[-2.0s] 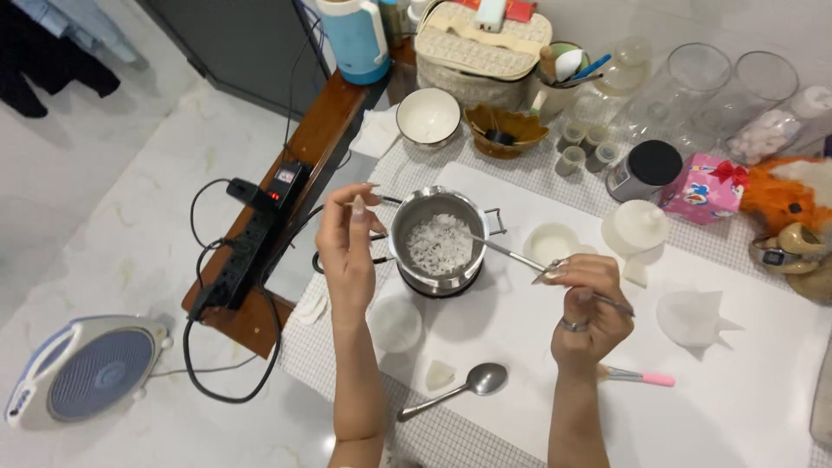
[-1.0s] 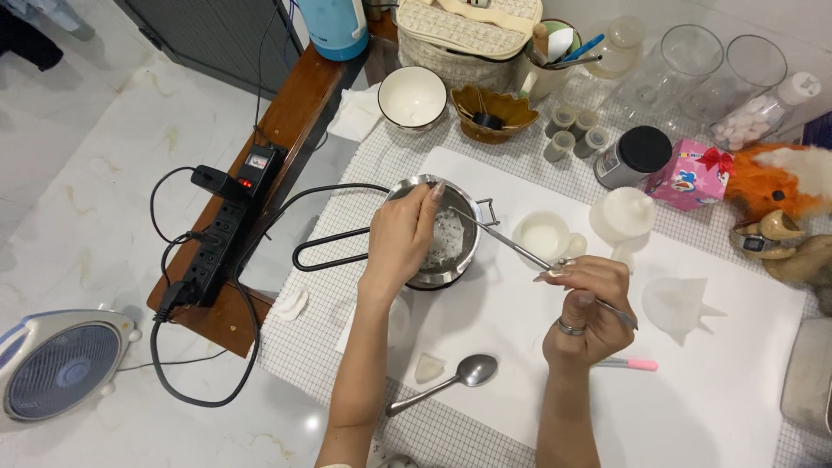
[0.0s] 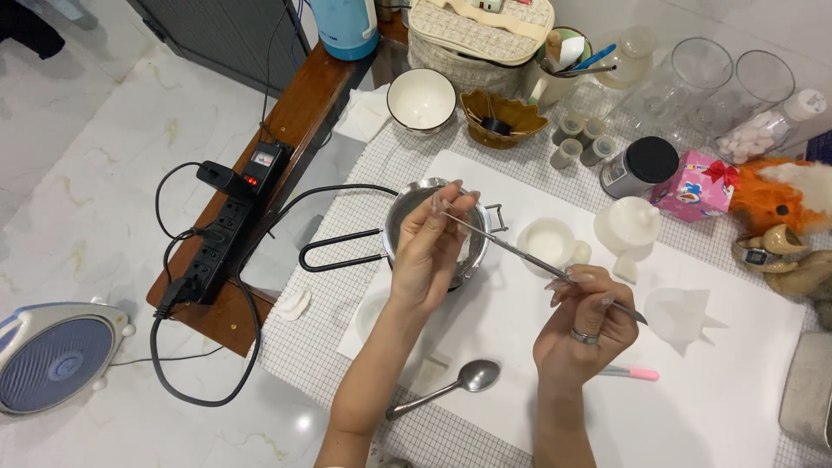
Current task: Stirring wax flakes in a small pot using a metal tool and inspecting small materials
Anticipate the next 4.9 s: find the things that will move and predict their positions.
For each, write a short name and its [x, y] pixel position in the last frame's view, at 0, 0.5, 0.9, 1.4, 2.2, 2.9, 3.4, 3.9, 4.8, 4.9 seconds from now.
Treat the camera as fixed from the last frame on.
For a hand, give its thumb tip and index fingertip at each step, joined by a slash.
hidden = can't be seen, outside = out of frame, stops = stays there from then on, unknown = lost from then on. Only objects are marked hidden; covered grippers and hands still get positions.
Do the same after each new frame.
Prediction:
thin metal spatula tool: [539, 263] [530, 269] [534, 272] [502, 274] [478, 280] [475, 280] [475, 285] [478, 286] [536, 283] [541, 279]
left hand: [441, 207]/[455, 189] [424, 206]/[436, 186] [431, 207]/[440, 188] [450, 213]/[445, 172] [427, 217]/[442, 216] [431, 227]/[454, 221] [432, 231]/[448, 240] [429, 228]/[449, 241] [451, 223]/[447, 233] [443, 217]/[446, 224]
right hand: [602, 294]/[580, 292] [552, 291]/[560, 285] [551, 286]/[563, 286] [502, 287]/[502, 259] [477, 293]/[472, 274] [490, 304]/[472, 281] [485, 307]/[471, 286] [487, 303]/[475, 282] [547, 297]/[546, 285] [554, 296]/[553, 283]

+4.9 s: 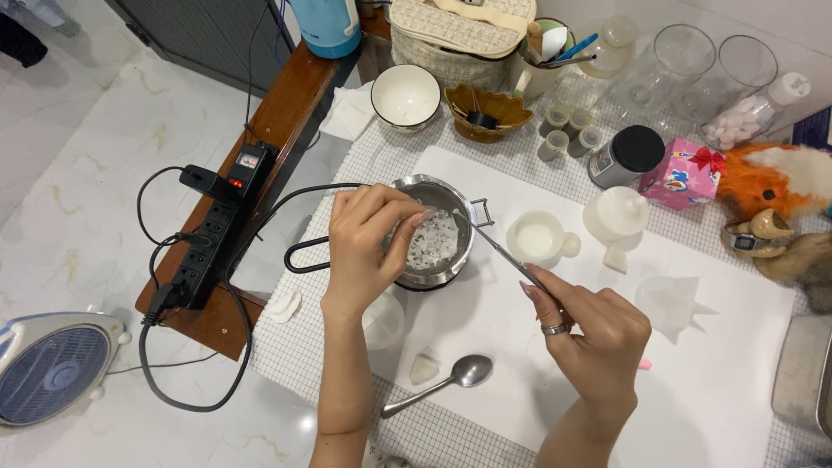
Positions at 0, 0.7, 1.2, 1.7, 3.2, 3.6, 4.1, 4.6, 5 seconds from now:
thin metal spatula tool: [523, 269] [510, 275] [528, 271] [509, 280] [462, 243] [446, 262] [461, 227] [460, 234] [462, 237]
left hand: [421, 210]/[425, 217] [446, 219]/[446, 235] [443, 215]/[448, 224] [433, 222]/[439, 234] [383, 213]/[396, 205] [401, 224]/[416, 216] [399, 225]/[414, 216] stops
right hand: [536, 285]/[535, 273] [523, 286]/[523, 275] [539, 284]/[535, 271] [513, 289]/[520, 264] [467, 243]/[458, 238] [455, 255]/[446, 264] [474, 228]/[464, 230] [473, 232]/[461, 234] [476, 236]/[463, 238]

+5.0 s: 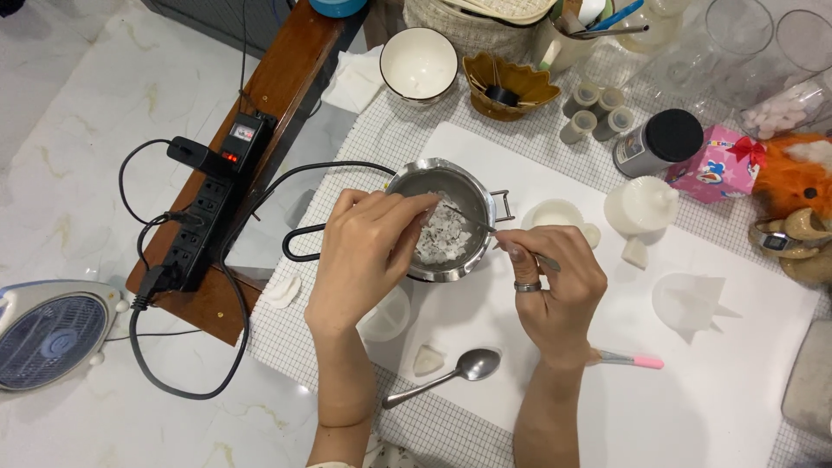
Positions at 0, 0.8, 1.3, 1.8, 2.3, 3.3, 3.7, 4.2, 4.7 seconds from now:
thin metal spatula tool: [498, 235] [474, 244] [477, 236] [497, 234] [516, 239] [493, 221] [493, 216] [498, 214] [501, 215]
left hand: [419, 217]/[438, 208] [414, 214]/[433, 204] [387, 215]/[373, 177] [359, 231]/[365, 235] [405, 226]/[413, 193] [413, 227]/[418, 218] [412, 227]/[414, 217] [407, 233]/[409, 216] [404, 223]/[401, 213]
right hand: [515, 235]/[498, 236] [490, 243]/[473, 249] [495, 235]/[478, 239] [516, 232]/[495, 233] [546, 244]/[519, 245] [518, 213]/[498, 223] [525, 203]/[502, 216] [524, 204]/[502, 216] [532, 206]/[507, 216]

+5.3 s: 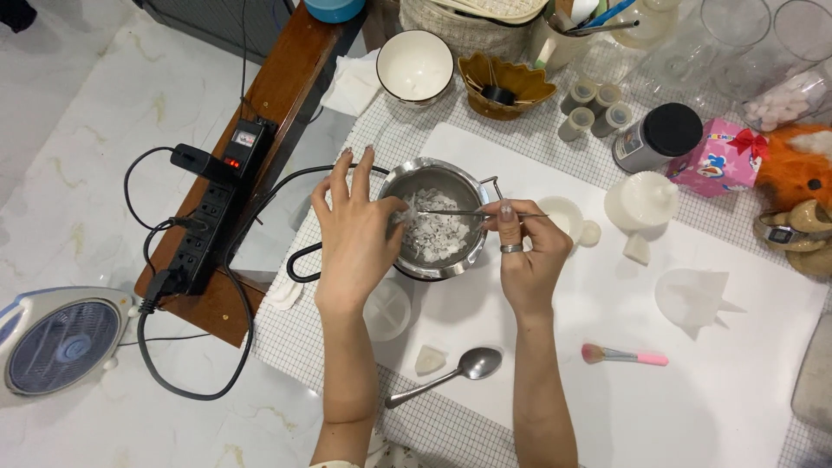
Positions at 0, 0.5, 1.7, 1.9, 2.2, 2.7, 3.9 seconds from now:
thin metal spatula tool: [481, 213] [488, 207] [570, 234] [569, 240] [566, 240] [603, 253] [519, 215]
left hand: [403, 230]/[400, 215] [405, 229]/[407, 213] [448, 217]/[446, 218] [444, 200]/[444, 206] [455, 213]/[452, 204] [432, 189]/[431, 203] [368, 237]/[366, 256]
right hand: [506, 201]/[484, 213] [523, 194]/[497, 207] [649, 237]/[605, 240] [660, 256]/[611, 254] [653, 259]/[606, 253] [693, 287]/[642, 272] [492, 200]/[500, 226]

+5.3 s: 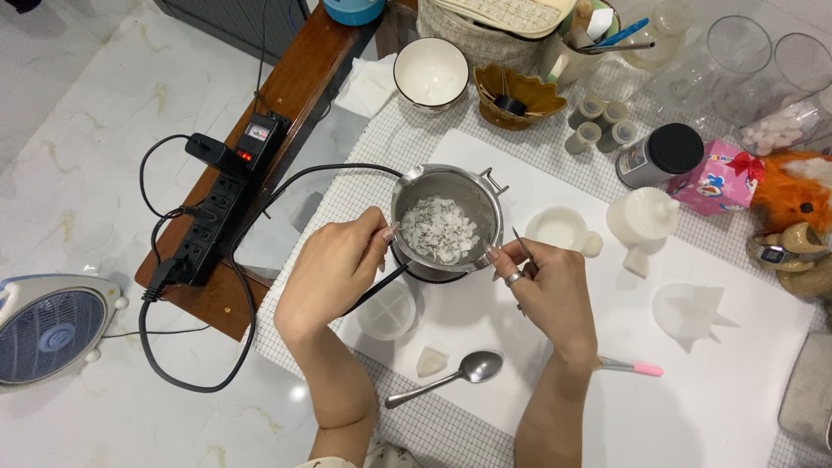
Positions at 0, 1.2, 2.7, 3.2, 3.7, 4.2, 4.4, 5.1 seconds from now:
thin metal spatula tool: [525, 252] hidden hidden hidden hidden hidden [548, 328] [541, 323]
left hand: [389, 232]/[383, 251] [483, 251]/[506, 238] [516, 248]/[535, 208] [499, 247]/[520, 184] [499, 269]/[528, 203] [496, 265]/[519, 191] [500, 273]/[522, 195] [501, 262]/[514, 241]
right hand: [491, 254]/[499, 269] [511, 235]/[511, 232] [509, 249]/[520, 216] [524, 254]/[538, 230] [520, 259]/[531, 238] [513, 254]/[511, 248] [509, 260]/[507, 255] [519, 244]/[516, 240]

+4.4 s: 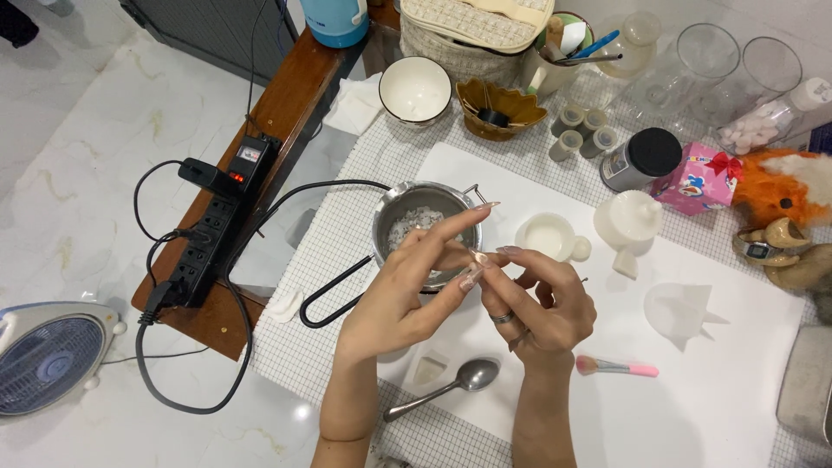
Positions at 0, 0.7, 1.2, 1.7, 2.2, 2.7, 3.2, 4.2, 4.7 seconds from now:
thin metal spatula tool: [523, 335] [516, 331] [531, 330] [531, 335] [553, 333] [557, 346] [540, 344] [563, 336] hidden
left hand: [472, 284]/[487, 208] [474, 273]/[485, 252] [468, 276]/[482, 254] [464, 277]/[477, 258] [462, 270]/[486, 252] [471, 281]/[496, 261] [480, 285]/[498, 262] [430, 222]/[429, 264] [455, 238]/[455, 231]
right hand: [483, 270]/[481, 265] [492, 254]/[488, 250] [487, 262]/[491, 256] [487, 267]/[489, 262] [499, 274]/[509, 260] [504, 270]/[505, 271] [501, 267]/[494, 277] [507, 272]/[520, 262] [585, 302]/[548, 251]

